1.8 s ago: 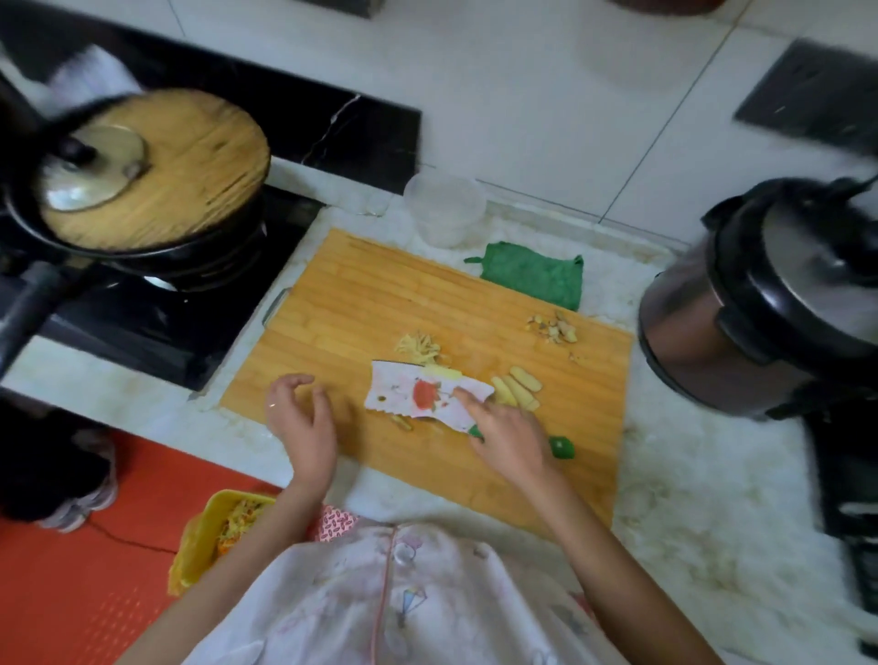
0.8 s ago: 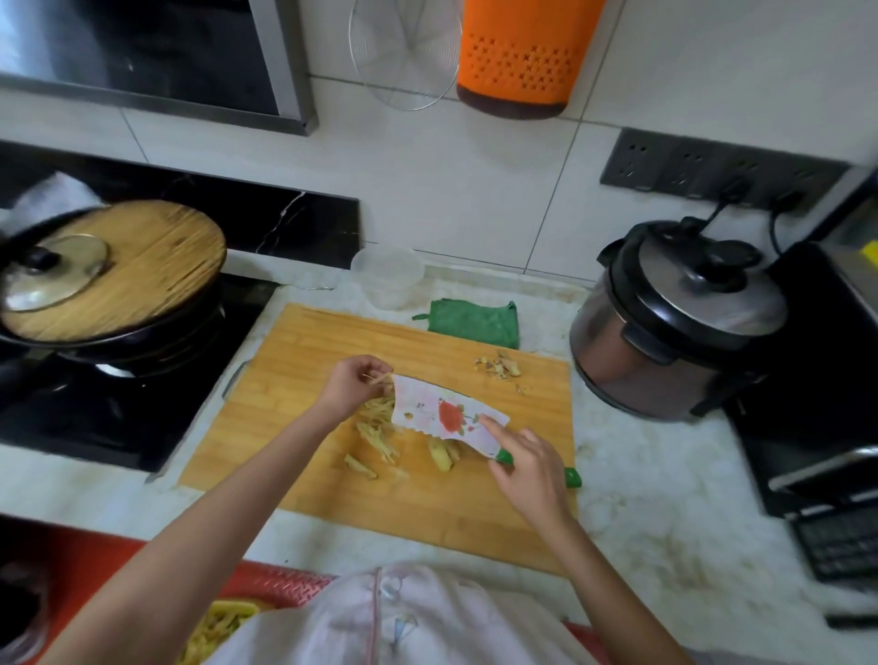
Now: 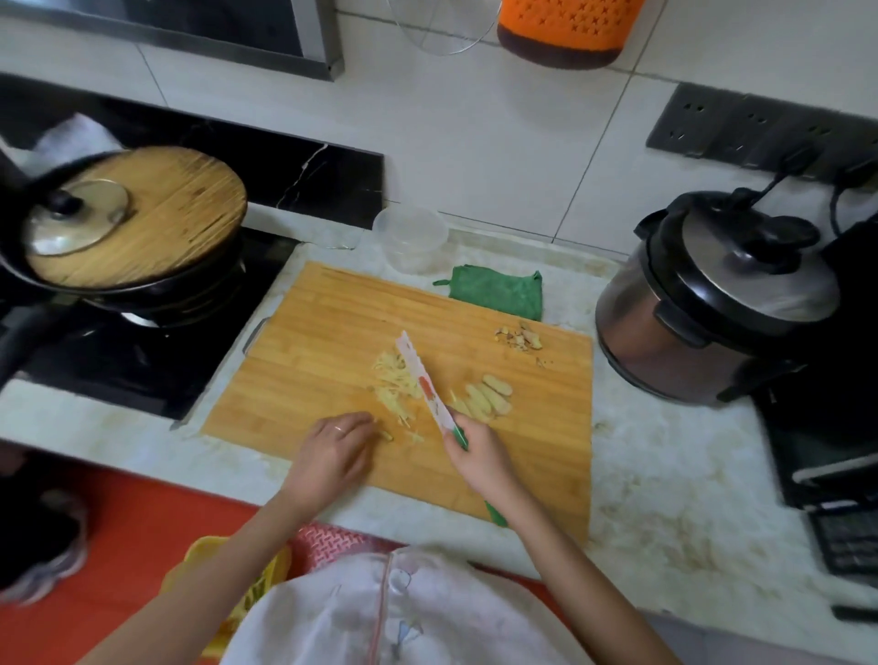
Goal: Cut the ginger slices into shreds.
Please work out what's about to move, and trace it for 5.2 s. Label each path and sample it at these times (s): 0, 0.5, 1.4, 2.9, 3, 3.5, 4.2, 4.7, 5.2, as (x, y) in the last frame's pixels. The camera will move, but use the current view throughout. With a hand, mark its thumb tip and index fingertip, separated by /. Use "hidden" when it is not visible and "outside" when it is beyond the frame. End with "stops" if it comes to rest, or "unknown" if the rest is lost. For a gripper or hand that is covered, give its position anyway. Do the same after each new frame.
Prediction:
floral knife with green handle: (442, 411) (402, 437) (393, 442) (401, 433) (402, 436) (384, 421) (405, 435) (405, 438) (381, 418)
left hand: (362, 445)/(372, 429) (367, 465)/(377, 435) (365, 450)/(375, 428) stops
right hand: (447, 429)/(433, 424) (409, 450)/(397, 442) (406, 451)/(393, 423) (418, 448)/(423, 457) (419, 449)/(426, 461) (396, 434)/(391, 441) (418, 447)/(422, 463) (418, 451)/(419, 464) (393, 433)/(390, 442)

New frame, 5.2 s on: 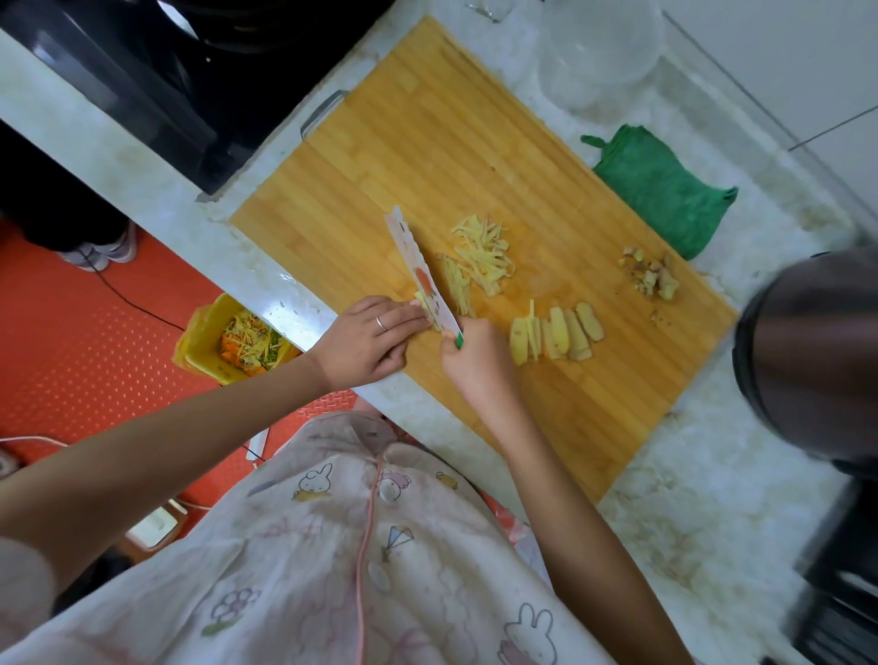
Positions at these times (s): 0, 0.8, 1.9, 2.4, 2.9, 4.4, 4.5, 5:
floral knife with green handle: (440, 308) (454, 336) (439, 322) (454, 336) (447, 336) stops
right hand: (447, 334)/(439, 341) (464, 358)/(462, 380) (452, 350)/(441, 355) (463, 358)/(461, 376) (460, 363)/(454, 373) (462, 365)/(461, 383) (463, 365)/(466, 386) (458, 367)/(453, 373)

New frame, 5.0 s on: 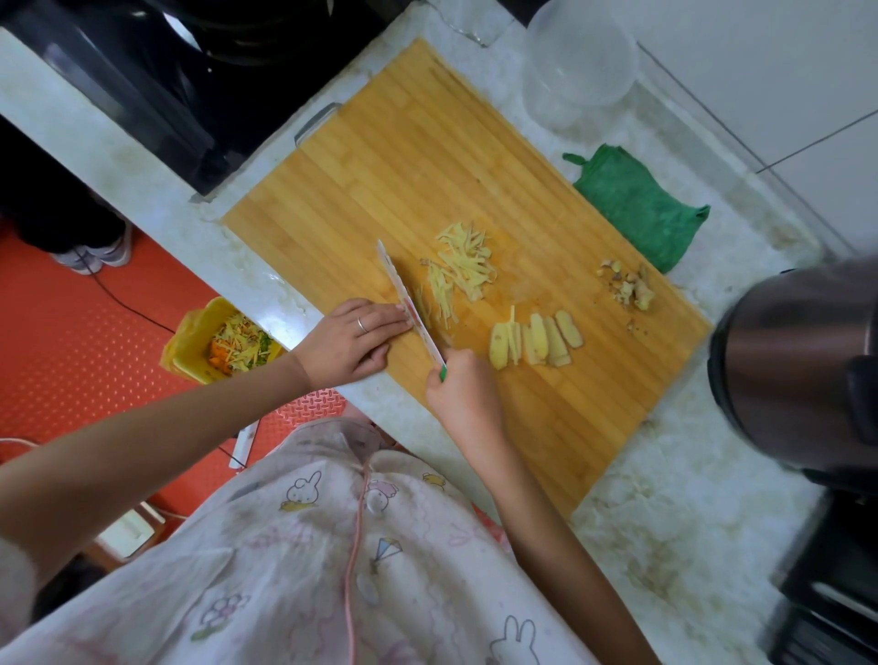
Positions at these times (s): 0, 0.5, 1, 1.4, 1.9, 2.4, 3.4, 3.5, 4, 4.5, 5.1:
floral knife with green handle: (427, 339) (424, 333) (441, 313) (456, 326) (451, 342) (430, 343) (431, 353) (430, 350) stops
right hand: (437, 366)/(432, 371) (435, 361)/(426, 367) (451, 343)/(441, 353) (460, 354)/(458, 377) (450, 364)/(445, 379) (430, 365)/(430, 376) (434, 373)/(436, 396) (433, 372)/(433, 387) (431, 375)/(432, 398) (436, 370)/(439, 396) (435, 375)/(432, 388)

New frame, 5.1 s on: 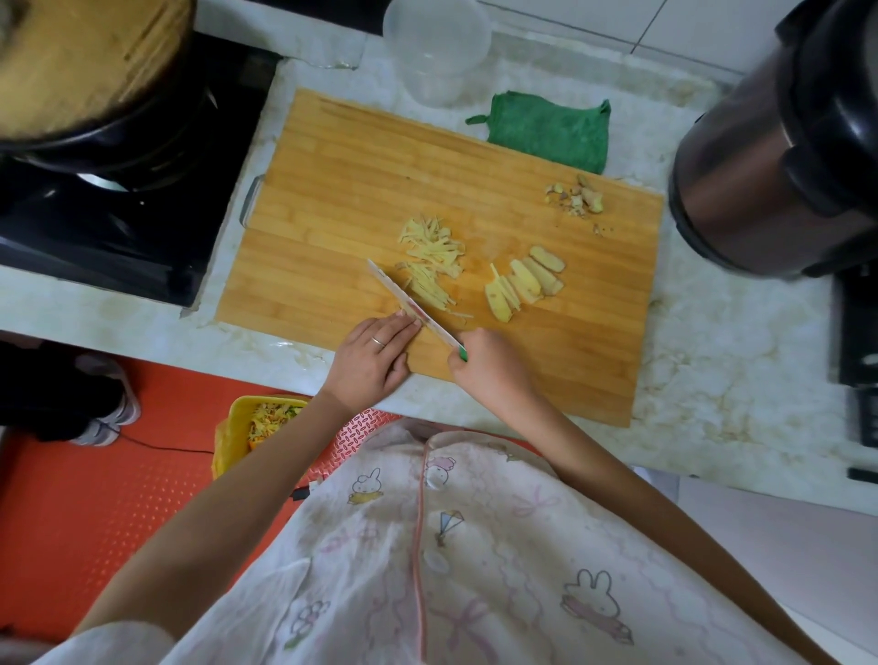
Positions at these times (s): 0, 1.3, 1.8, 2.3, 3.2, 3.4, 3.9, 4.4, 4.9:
floral knife with green handle: (438, 329) (436, 327) (425, 311) (441, 329) (429, 333) (421, 326) (436, 330) (431, 337) (436, 303)
right hand: (457, 348)/(461, 361) (453, 346)/(459, 362) (436, 325)/(443, 336) (457, 345)/(461, 358) (449, 349)/(442, 346) (440, 343)/(432, 336) (455, 350)/(456, 362) (449, 354)/(444, 351) (452, 325)/(452, 334)

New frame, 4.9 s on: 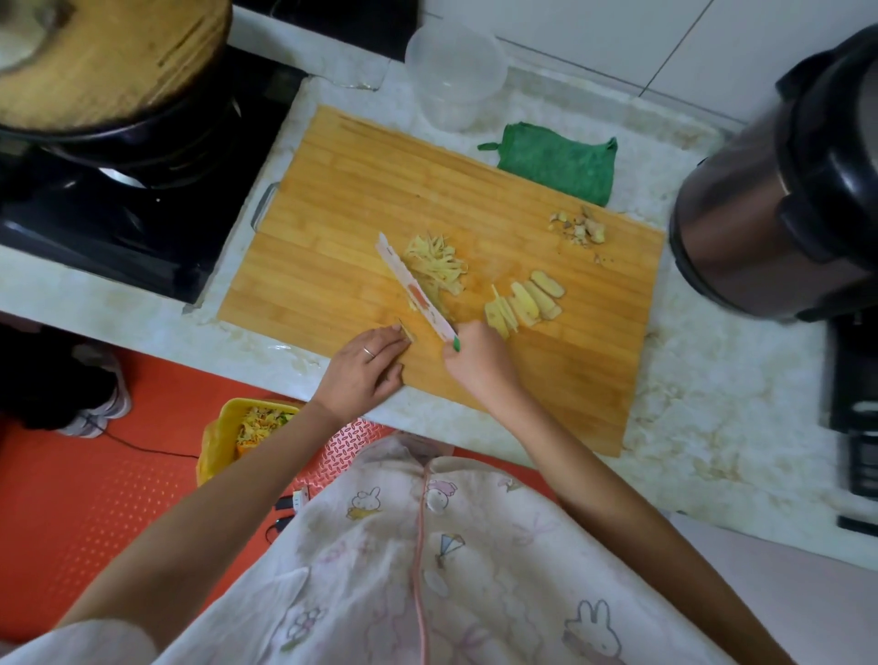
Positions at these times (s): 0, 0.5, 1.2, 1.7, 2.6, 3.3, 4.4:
floral knife with green handle: (436, 318) (427, 353) (445, 327) (450, 309) (481, 278) (589, 254) (613, 290)
left hand: (399, 358)/(403, 337) (402, 357)/(404, 336) (397, 359)/(397, 343) (334, 336)/(337, 322) (375, 260)/(385, 244) (506, 234)/(510, 236) (486, 319)/(512, 312)
right hand: (450, 341)/(449, 350) (442, 372)/(440, 377) (459, 351)/(461, 365) (455, 317)/(472, 327) (521, 284)/(473, 241) (672, 220)/(634, 181) (595, 306)/(597, 310)

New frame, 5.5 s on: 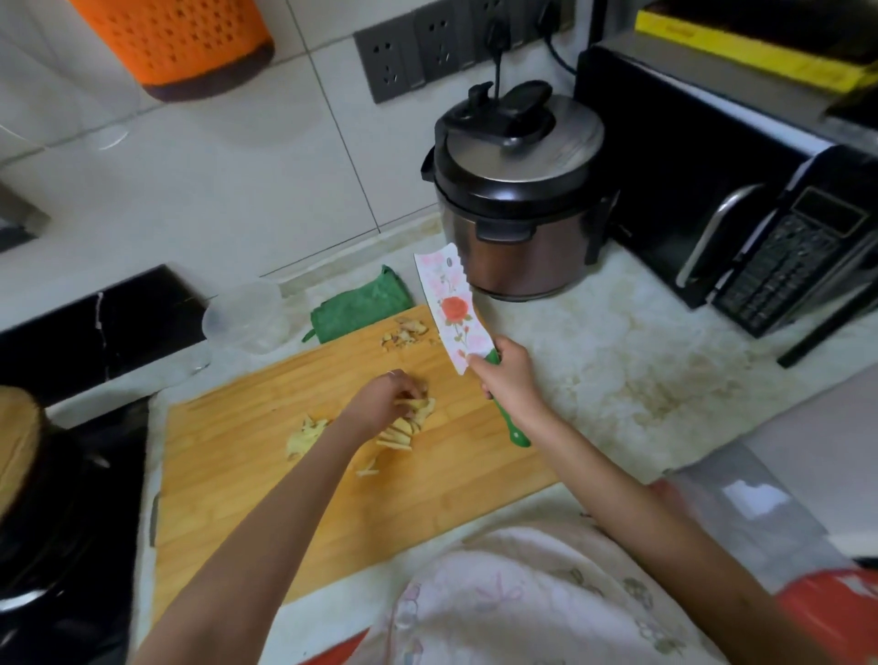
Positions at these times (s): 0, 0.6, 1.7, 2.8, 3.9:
floral knife with green handle: (469, 337) (467, 341) (406, 351) (383, 352) (353, 507)
stack of ginger slices: (414, 400) (408, 384) (372, 404) (365, 407) (317, 533)
left hand: (404, 416)/(414, 398) (403, 389)/(405, 380) (382, 414)/(369, 405) (354, 422)/(348, 395) (316, 540)/(322, 516)
right hand: (473, 359)/(473, 355) (467, 359)/(469, 355) (382, 399)/(376, 382) (378, 405)/(367, 390) (359, 544)/(344, 486)

